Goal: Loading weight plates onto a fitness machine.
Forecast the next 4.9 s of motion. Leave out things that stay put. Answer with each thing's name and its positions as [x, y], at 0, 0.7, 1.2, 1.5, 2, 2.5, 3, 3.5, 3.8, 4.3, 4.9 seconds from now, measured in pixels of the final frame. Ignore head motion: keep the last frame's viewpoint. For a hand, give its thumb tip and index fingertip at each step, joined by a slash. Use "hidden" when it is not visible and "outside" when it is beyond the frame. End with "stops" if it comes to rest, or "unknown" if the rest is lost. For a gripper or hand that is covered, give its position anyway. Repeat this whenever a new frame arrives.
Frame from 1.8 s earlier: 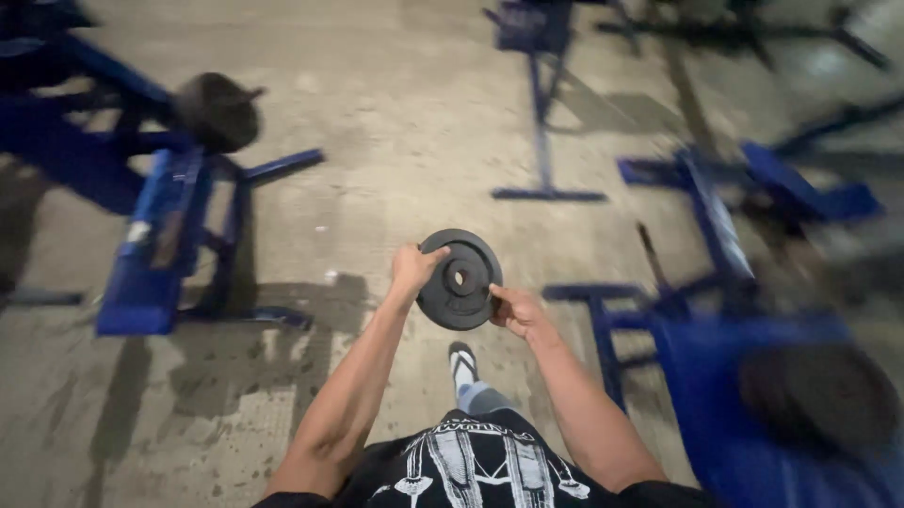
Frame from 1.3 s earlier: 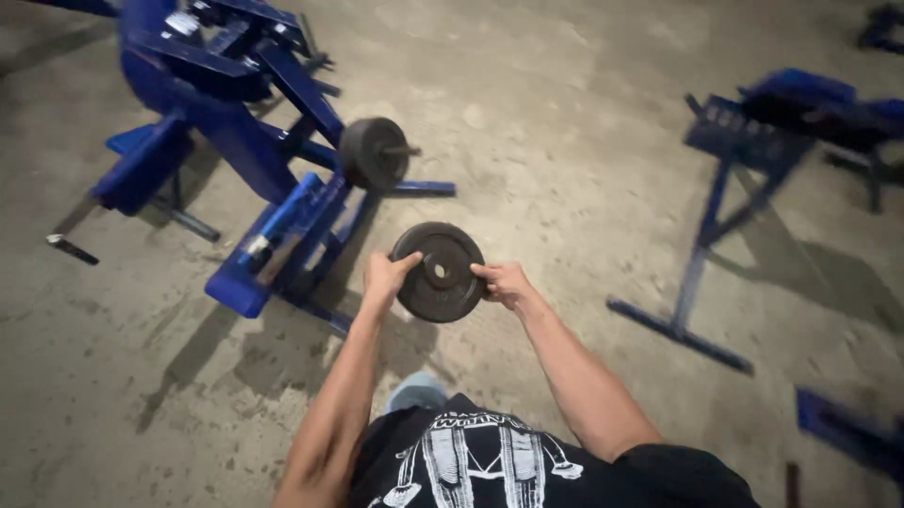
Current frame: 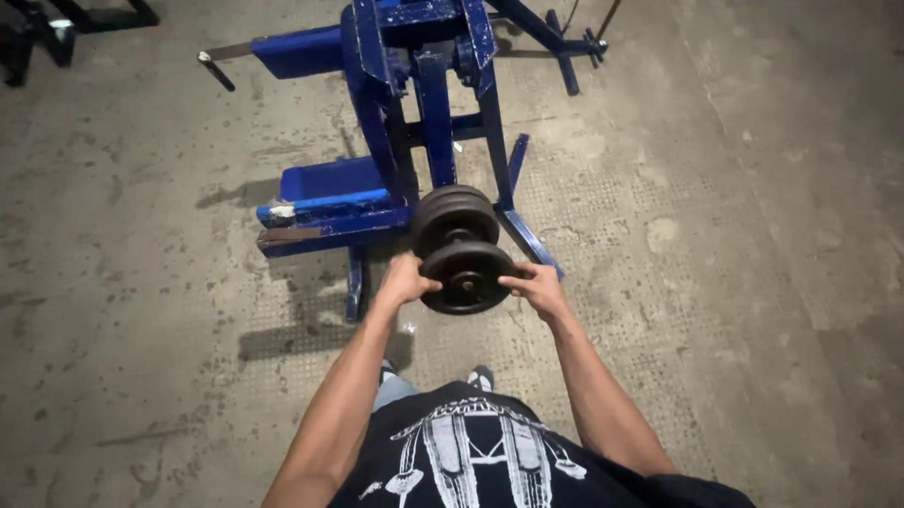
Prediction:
black weight plate: [468, 279] [459, 248] [474, 232] stops
left hand: [441, 288]/[422, 272] [429, 253]/[416, 252] [429, 256]/[409, 259] [391, 249]/[350, 238] [127, 489]/[82, 505] outside outside outside outside outside outside
right hand: [502, 280]/[504, 272] [488, 244]/[500, 238] [492, 242]/[498, 244] [459, 272]/[457, 278] [221, 419]/[224, 426] outside outside outside outside outside outside

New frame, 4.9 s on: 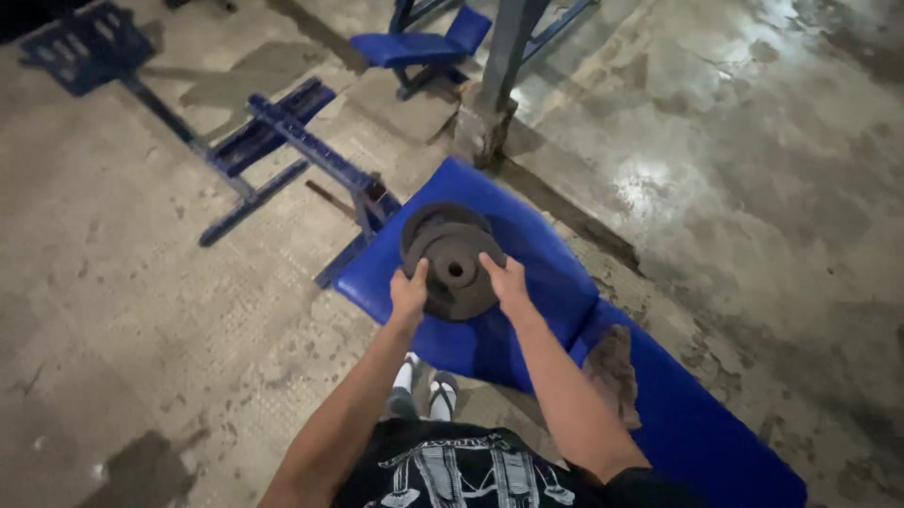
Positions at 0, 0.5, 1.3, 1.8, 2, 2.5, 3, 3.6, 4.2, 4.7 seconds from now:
black weight plate: [455, 270] [397, 349] [26, 500] outside outside outside outside outside outside outside
left hand: [426, 263]/[416, 261] [362, 333]/[360, 344] outside outside outside outside outside outside outside outside
right hand: [482, 260]/[484, 258] [426, 330]/[429, 329] [46, 455]/[58, 457] outside outside outside outside outside outside outside

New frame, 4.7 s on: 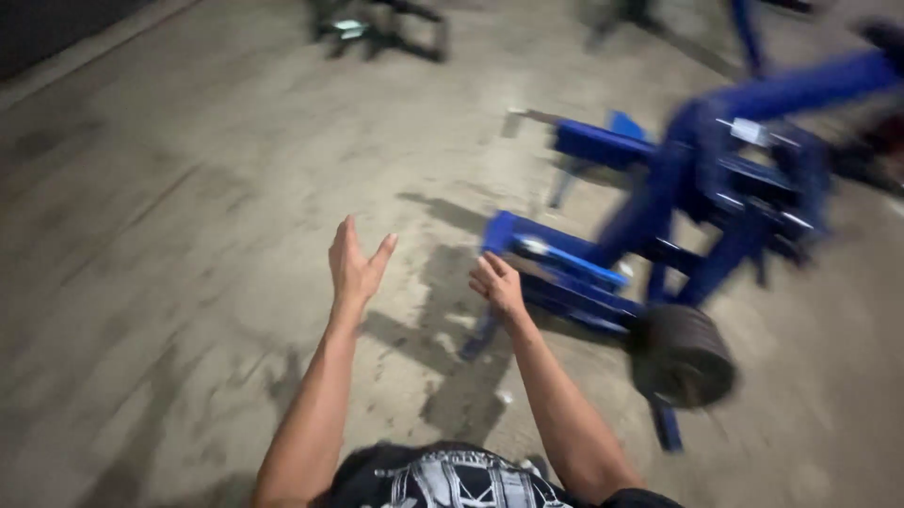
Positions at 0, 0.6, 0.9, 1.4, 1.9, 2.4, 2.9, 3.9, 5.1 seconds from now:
left hand: [393, 240]/[348, 216] outside outside outside outside outside outside outside outside
right hand: [480, 259]/[479, 250] [63, 313]/[74, 303] outside outside outside outside outside outside outside

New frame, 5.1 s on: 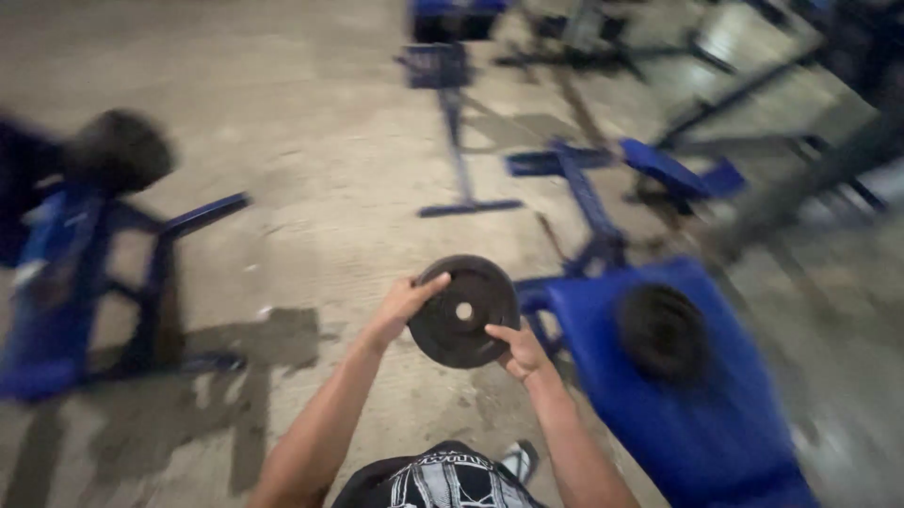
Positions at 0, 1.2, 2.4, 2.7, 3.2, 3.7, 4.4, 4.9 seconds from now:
black weight plate: [463, 310] outside outside outside outside outside outside outside
left hand: [445, 279]/[446, 287] outside outside outside outside outside outside outside
right hand: [489, 326]/[483, 310] outside outside outside outside outside outside outside

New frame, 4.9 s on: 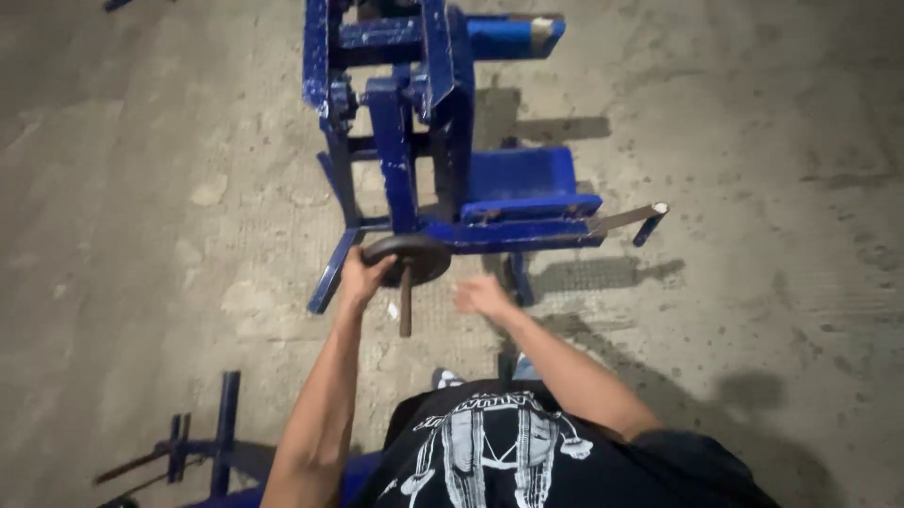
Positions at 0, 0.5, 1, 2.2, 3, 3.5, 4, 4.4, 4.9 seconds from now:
left hand: [393, 257]/[371, 252] [409, 241]/[349, 238] [515, 222]/[480, 191] outside outside outside outside outside outside
right hand: [455, 290]/[453, 285] [417, 249]/[413, 256] [511, 250]/[504, 254] outside outside outside outside outside outside

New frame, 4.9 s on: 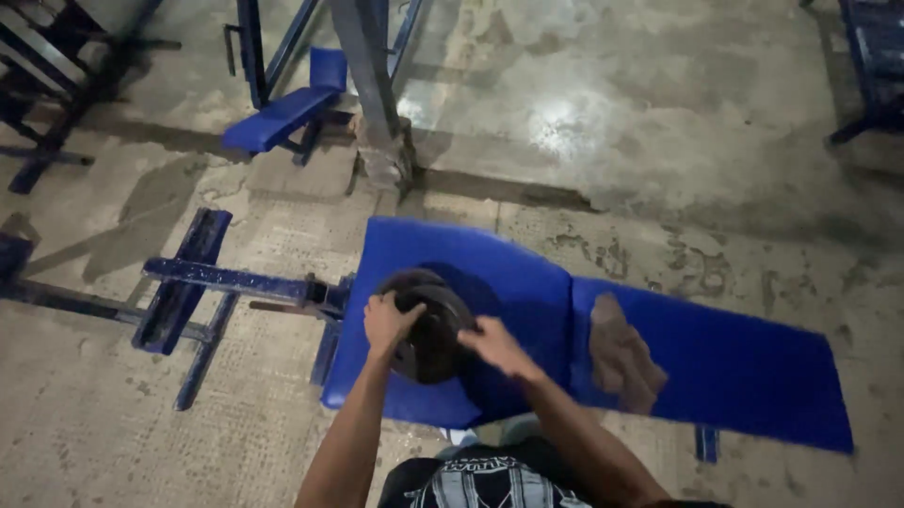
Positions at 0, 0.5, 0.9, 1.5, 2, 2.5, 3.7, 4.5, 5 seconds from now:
black weight plate: [428, 330] [425, 329] [446, 381] outside outside outside hidden outside outside
left hand: [423, 308]/[392, 291] [420, 306]/[391, 300] [418, 368]/[402, 388] outside outside outside unknown
right hand: [461, 335]/[465, 331] [452, 333]/[450, 340] [457, 350]/[459, 357] outside outside outside unknown

